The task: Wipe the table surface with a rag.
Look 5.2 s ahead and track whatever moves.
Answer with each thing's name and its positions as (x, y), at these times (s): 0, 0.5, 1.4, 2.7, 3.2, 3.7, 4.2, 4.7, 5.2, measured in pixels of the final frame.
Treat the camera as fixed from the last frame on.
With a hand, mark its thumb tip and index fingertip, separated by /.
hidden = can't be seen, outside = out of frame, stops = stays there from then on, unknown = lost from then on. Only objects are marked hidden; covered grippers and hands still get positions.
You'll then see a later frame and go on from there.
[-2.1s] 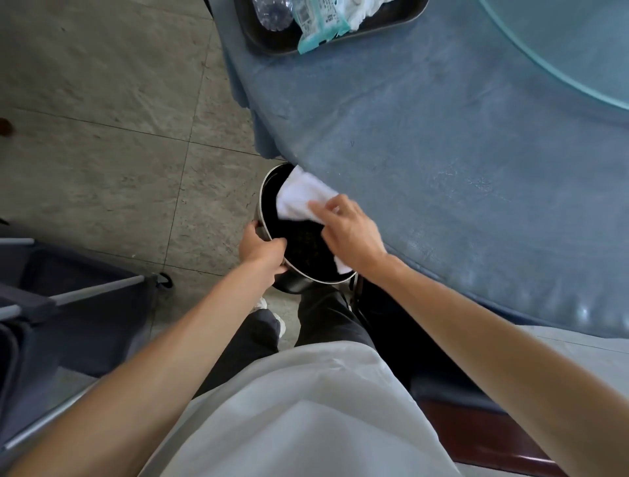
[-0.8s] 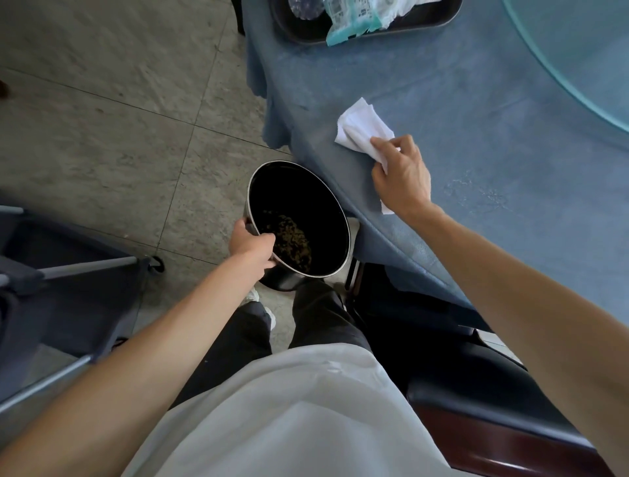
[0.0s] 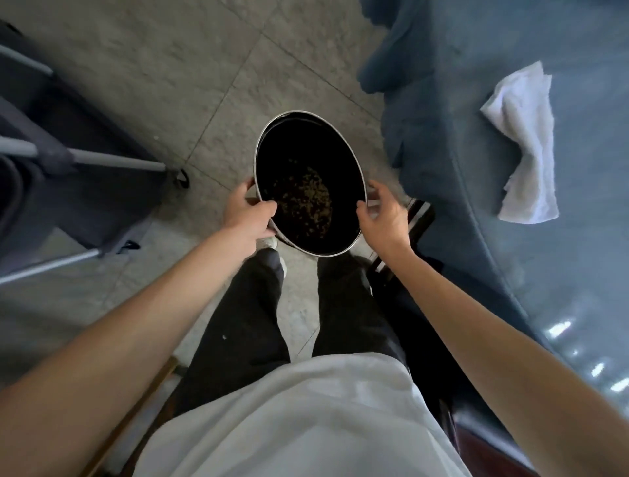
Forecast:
small black trash bin: (311, 184) (303, 187) (301, 195) (295, 198) stops
white rag: (527, 143) hidden hidden (535, 153) (533, 155) (550, 110) outside outside outside
left hand: (271, 212)/(261, 181) (270, 207)/(267, 185) (276, 199)/(271, 185) (538, 113)/(534, 91) (520, 112)/(524, 102) (518, 41)/(533, 31) outside outside outside
right hand: (361, 203)/(368, 183) (325, 206)/(328, 194) (320, 204)/(325, 192) (558, 225)/(577, 232) (546, 208)/(549, 214) (592, 158)/(560, 148) outside outside outside

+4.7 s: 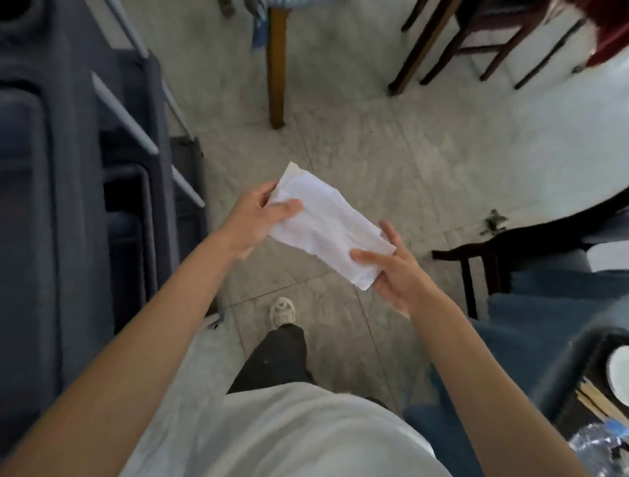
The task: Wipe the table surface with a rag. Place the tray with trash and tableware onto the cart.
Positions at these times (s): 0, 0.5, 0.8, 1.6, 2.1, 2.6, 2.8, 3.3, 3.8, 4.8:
white rag: (329, 225) (207, 119) (122, 15) (90, 21) (112, 29) (96, 24) (102, 22) stops
left hand: (302, 208)/(302, 193) (136, 80)/(130, 66) outside outside (78, 4)/outside outside outside (261, 39)/(277, 58) outside outside
right hand: (352, 257)/(370, 224) (230, 107)/(218, 106) outside outside outside outside outside outside/(82, 15) outside outside

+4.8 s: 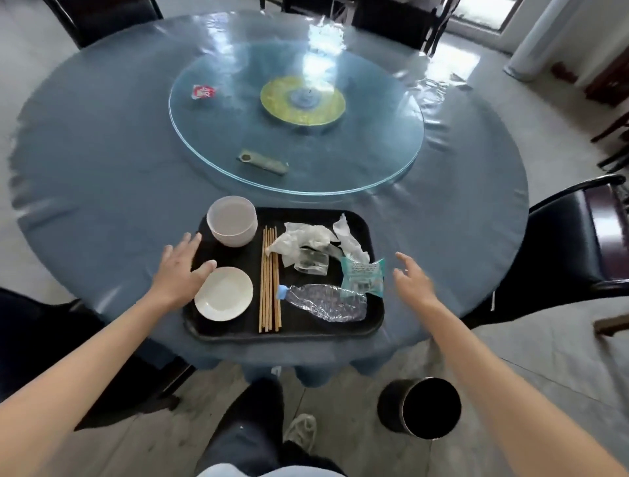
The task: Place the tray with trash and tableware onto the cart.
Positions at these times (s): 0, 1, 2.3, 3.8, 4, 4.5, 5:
black tray with tableware and trash: (285, 273) (284, 273) (391, 356) hidden outside outside outside
left hand: (213, 262)/(196, 236) (196, 265)/(201, 244) (308, 257)/(329, 233) outside outside outside outside
right hand: (397, 272)/(397, 254) (371, 266)/(371, 259) (534, 451)/(557, 432) unknown

